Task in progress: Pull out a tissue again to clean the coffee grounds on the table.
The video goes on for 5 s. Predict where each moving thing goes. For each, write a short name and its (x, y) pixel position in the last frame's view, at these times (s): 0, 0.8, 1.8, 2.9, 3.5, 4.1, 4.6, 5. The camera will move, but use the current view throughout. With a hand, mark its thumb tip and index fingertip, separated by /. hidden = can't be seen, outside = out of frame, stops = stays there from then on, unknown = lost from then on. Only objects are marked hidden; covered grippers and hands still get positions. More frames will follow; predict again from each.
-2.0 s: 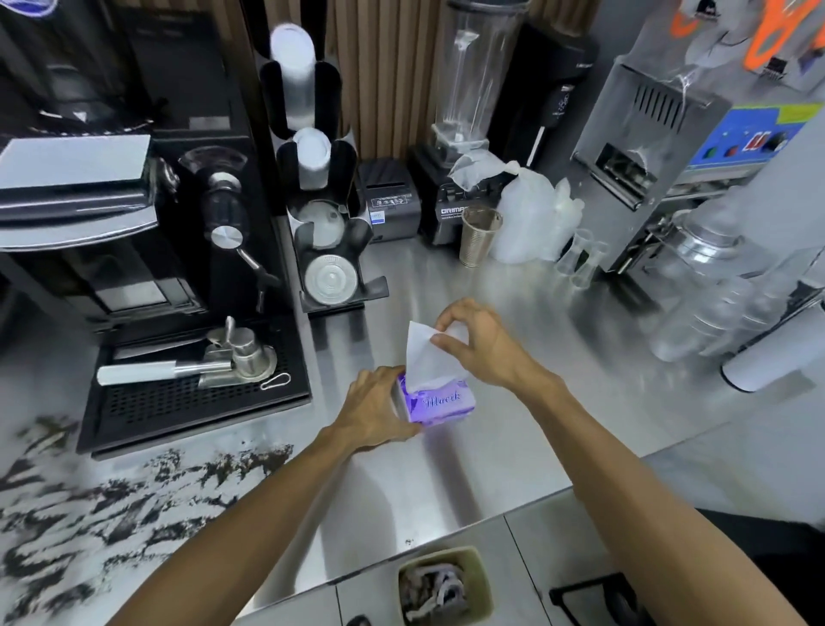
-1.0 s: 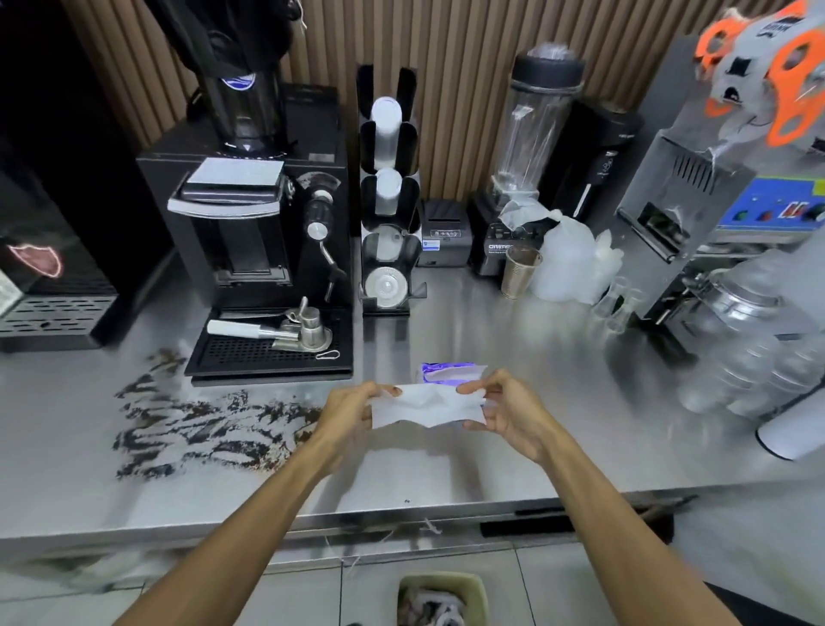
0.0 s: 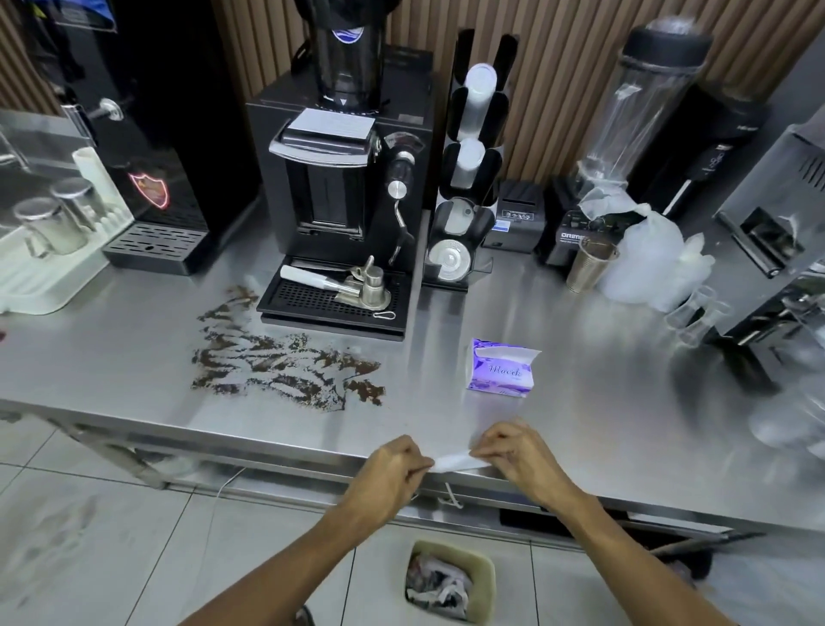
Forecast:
white paper tissue: (456, 462) (413, 448) (353, 403) (216, 413) (183, 380) (161, 366) (218, 382) (266, 391)
left hand: (425, 470)/(433, 462) (383, 473)/(393, 458) (325, 420)/(333, 408) (184, 397)/(199, 407) (170, 362)/(177, 370) (158, 344)/(164, 344) (220, 357)/(229, 350) (263, 373)/(273, 361)
right hand: (481, 459)/(469, 453) (443, 446)/(429, 436) (379, 406)/(370, 399) (221, 448)/(237, 439) (195, 407)/(195, 391) (159, 395)/(159, 377) (215, 414)/(218, 394) (269, 415)/(268, 408)

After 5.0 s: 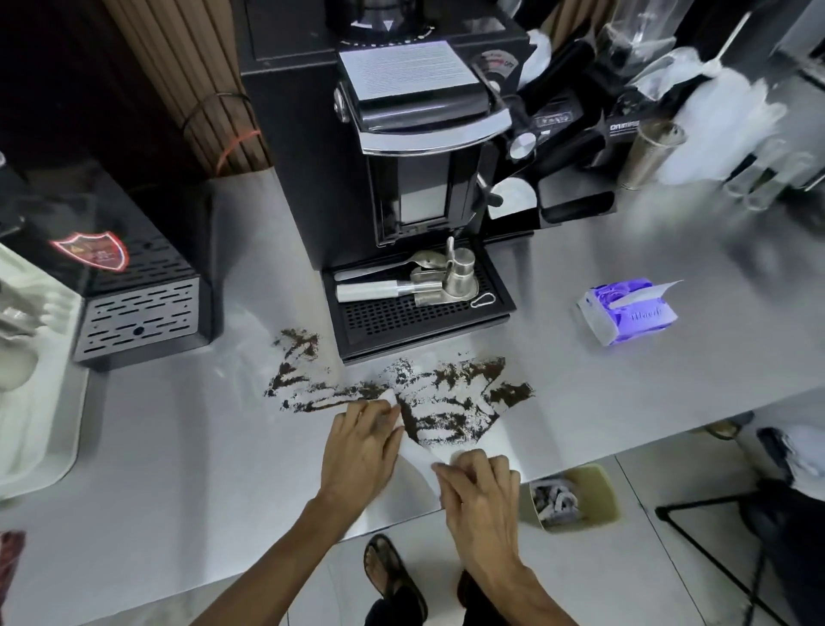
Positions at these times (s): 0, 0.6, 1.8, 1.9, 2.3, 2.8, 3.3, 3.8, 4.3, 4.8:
white paper tissue: (416, 450) (456, 435) (451, 413) (450, 413) (449, 414) (446, 414) (448, 419) (451, 416) (456, 412) (526, 407)
left hand: (399, 431)/(395, 410) (443, 422)/(438, 402) (447, 422)/(447, 396) (448, 423)/(445, 394) (443, 420)/(444, 398) (445, 417)/(443, 386) (444, 426)/(444, 384) (445, 422)/(445, 387) (446, 416)/(447, 390) (540, 420)/(542, 399)
right hand: (441, 477)/(436, 470) (475, 433)/(480, 431) (457, 424)/(454, 381) (449, 434)/(456, 378) (448, 430)/(450, 372) (447, 428)/(441, 385) (447, 427)/(444, 382) (445, 425)/(447, 380) (450, 424)/(450, 379) (543, 425)/(548, 377)

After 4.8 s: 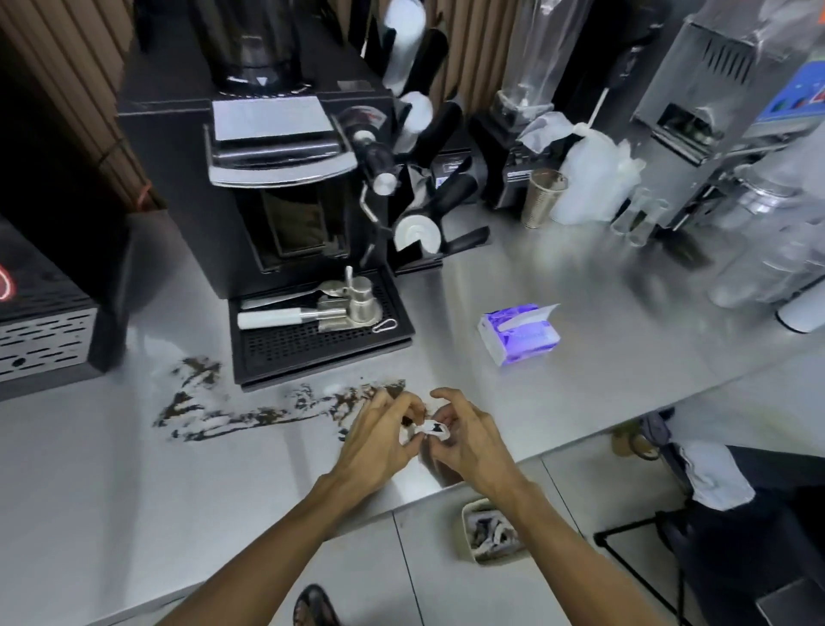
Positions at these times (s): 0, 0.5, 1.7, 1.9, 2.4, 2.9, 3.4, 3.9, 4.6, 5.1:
white paper tissue: (429, 428) (567, 479) (497, 529) (496, 527) (496, 527) (496, 527) (496, 527) (496, 527) hidden hidden
white paper tissue: (528, 316) (528, 316) (528, 316) (528, 316) (528, 316) (528, 316) (512, 321) (547, 289) (460, 301) (269, 351)
left hand: (422, 436)/(422, 415) (592, 494)/(588, 466) (497, 541)/(493, 534) (504, 539)/(500, 528) (579, 510)/(573, 493) (600, 395)/(587, 376) (534, 357)/(495, 309) (536, 357)/(509, 317) (419, 335)/(432, 312) (235, 366)/(228, 357)
right hand: (425, 441)/(429, 393) (595, 497)/(594, 450) (520, 527)/(520, 518) (526, 535)/(529, 528) (586, 505)/(590, 494) (604, 385)/(599, 366) (530, 314)/(520, 294) (559, 258)/(556, 260) (505, 277)/(492, 275) (306, 346)/(302, 332)

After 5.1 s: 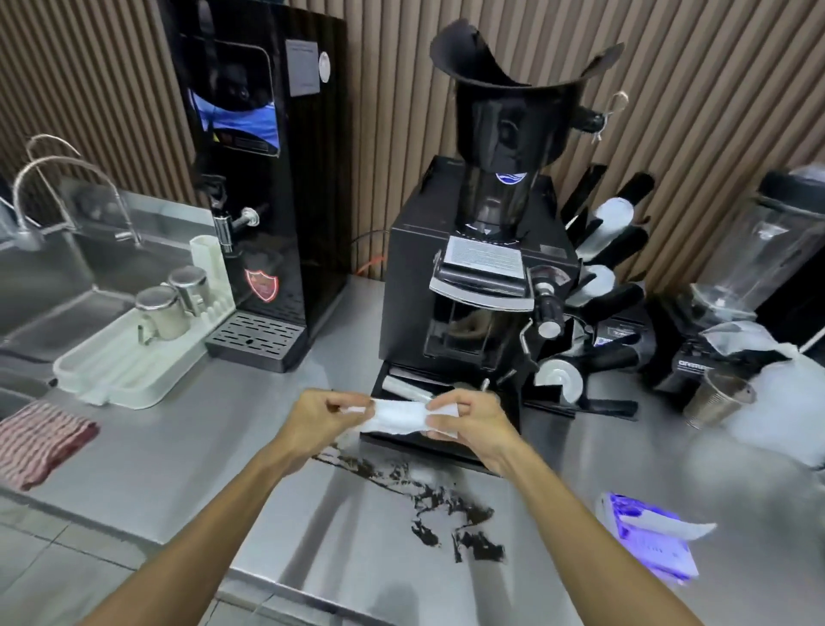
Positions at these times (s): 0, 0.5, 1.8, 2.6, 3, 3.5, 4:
white paper tissue: (401, 416) (325, 336) (361, 313) (334, 380) (322, 404) (327, 398) (313, 426)
left hand: (376, 414)/(374, 405) (297, 334)/(307, 335) (342, 315)/(348, 311) (307, 389)/(321, 363) (287, 407)/(297, 409) (295, 388)/(302, 388) (273, 427)/(275, 424)
right hand: (429, 427)/(431, 413) (341, 342)/(340, 336) (374, 322)/(372, 320) (349, 388)/(348, 388) (354, 397)/(349, 397) (355, 391)/(353, 391) (353, 405)/(341, 412)

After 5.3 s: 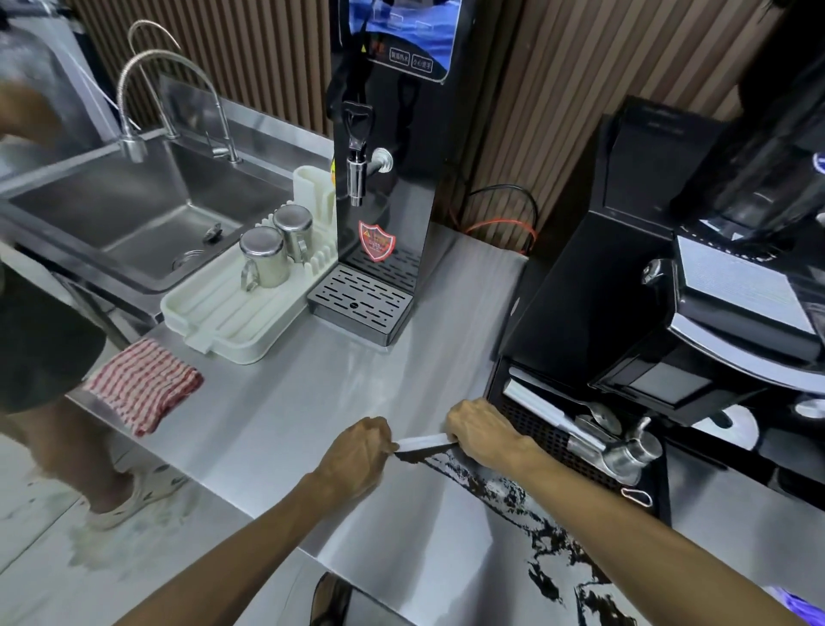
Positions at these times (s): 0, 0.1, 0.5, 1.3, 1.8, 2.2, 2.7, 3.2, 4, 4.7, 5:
white paper tissue: (421, 443) (423, 449) (397, 431) (428, 477) (417, 473) (425, 469) (451, 499) (437, 492) (466, 515) (471, 516) (476, 517)
left hand: (389, 443)/(390, 445) (390, 452)/(392, 454) (354, 447)/(366, 443) (390, 515)/(406, 506) (388, 494)/(389, 487) (401, 485)/(396, 488) (422, 524)/(417, 526) (417, 505)/(417, 498) (442, 541)/(439, 525) (469, 540)/(457, 534) (475, 535)/(458, 527)
right hand: (473, 431)/(463, 444) (477, 438)/(464, 452) (441, 412)/(428, 415) (455, 443)/(449, 444) (457, 442)/(449, 452) (463, 442)/(460, 449) (498, 473)/(496, 491) (475, 473)/(464, 476) (512, 500)/(490, 509) (522, 510)/(503, 520) (514, 508)/(502, 514)

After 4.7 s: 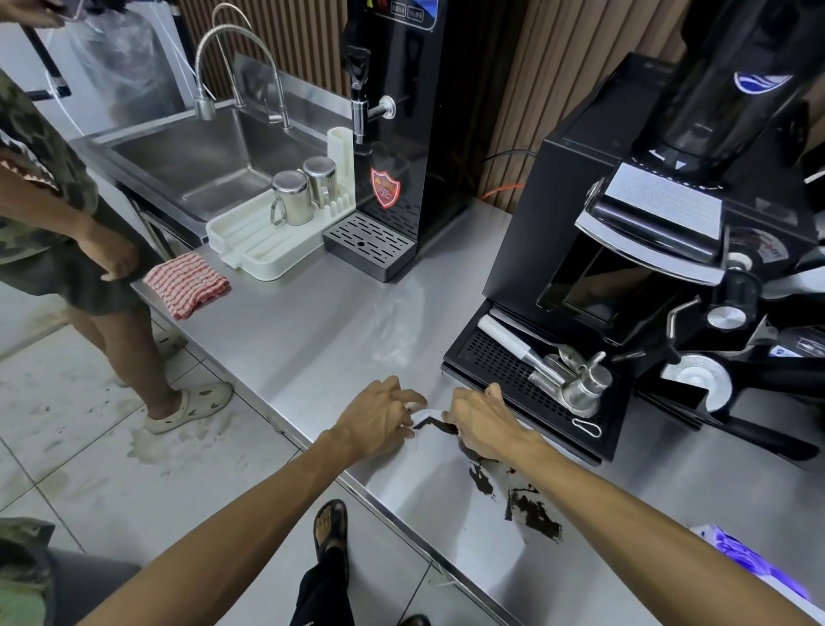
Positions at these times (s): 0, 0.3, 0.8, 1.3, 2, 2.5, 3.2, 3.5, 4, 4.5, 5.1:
white paper tissue: (427, 417) (431, 419) (431, 425) (434, 421) (431, 425) (430, 423) (439, 424) (439, 424) (436, 422) (479, 445) outside
left hand: (419, 431)/(412, 429) (423, 427)/(415, 425) (434, 427)/(428, 411) (436, 425)/(432, 425) (409, 435)/(433, 423) (435, 429)/(436, 409) (436, 427)/(439, 410) (437, 424)/(440, 409) (439, 420)/(437, 416) (479, 450)/(490, 439) outside
right hand: (473, 420)/(456, 427) (467, 419)/(457, 423) (450, 429)/(440, 422) (446, 430)/(442, 426) (441, 436)/(440, 413) (436, 428)/(439, 410) (435, 435)/(438, 411) (434, 433)/(435, 410) (432, 427)/(438, 414) (475, 456)/(484, 446) outside

